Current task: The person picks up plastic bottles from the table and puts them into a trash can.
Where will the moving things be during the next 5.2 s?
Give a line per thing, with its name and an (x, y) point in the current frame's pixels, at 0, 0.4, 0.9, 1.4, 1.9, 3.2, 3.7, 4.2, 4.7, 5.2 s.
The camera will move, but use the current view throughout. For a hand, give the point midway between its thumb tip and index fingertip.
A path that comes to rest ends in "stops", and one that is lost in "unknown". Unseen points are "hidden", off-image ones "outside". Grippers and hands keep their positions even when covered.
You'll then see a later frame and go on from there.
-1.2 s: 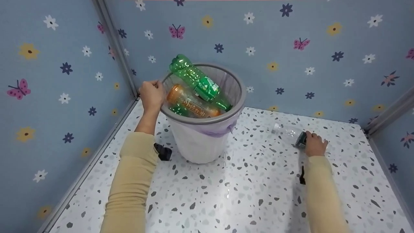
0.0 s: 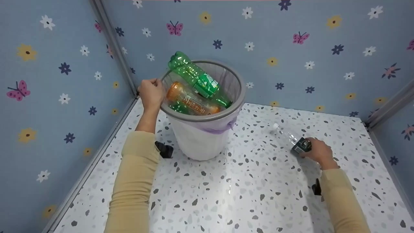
clear plastic bottle with dark green label: (298, 144) (296, 148) (286, 147) (282, 143) (281, 136) (237, 85) (217, 62) (204, 61) (198, 73) (195, 88)
right hand: (298, 144) (295, 148) (286, 147) (282, 144) (281, 139) (239, 90) (218, 67) (204, 67) (196, 76) (197, 91)

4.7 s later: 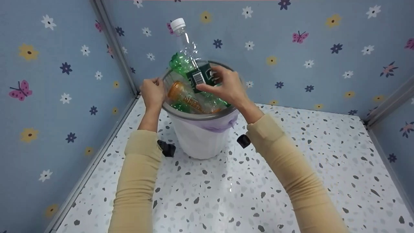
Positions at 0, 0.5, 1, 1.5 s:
clear plastic bottle with dark green label: (199, 72) (196, 87) (193, 95) (194, 95)
right hand: (198, 75) (199, 90) (203, 90) (214, 92)

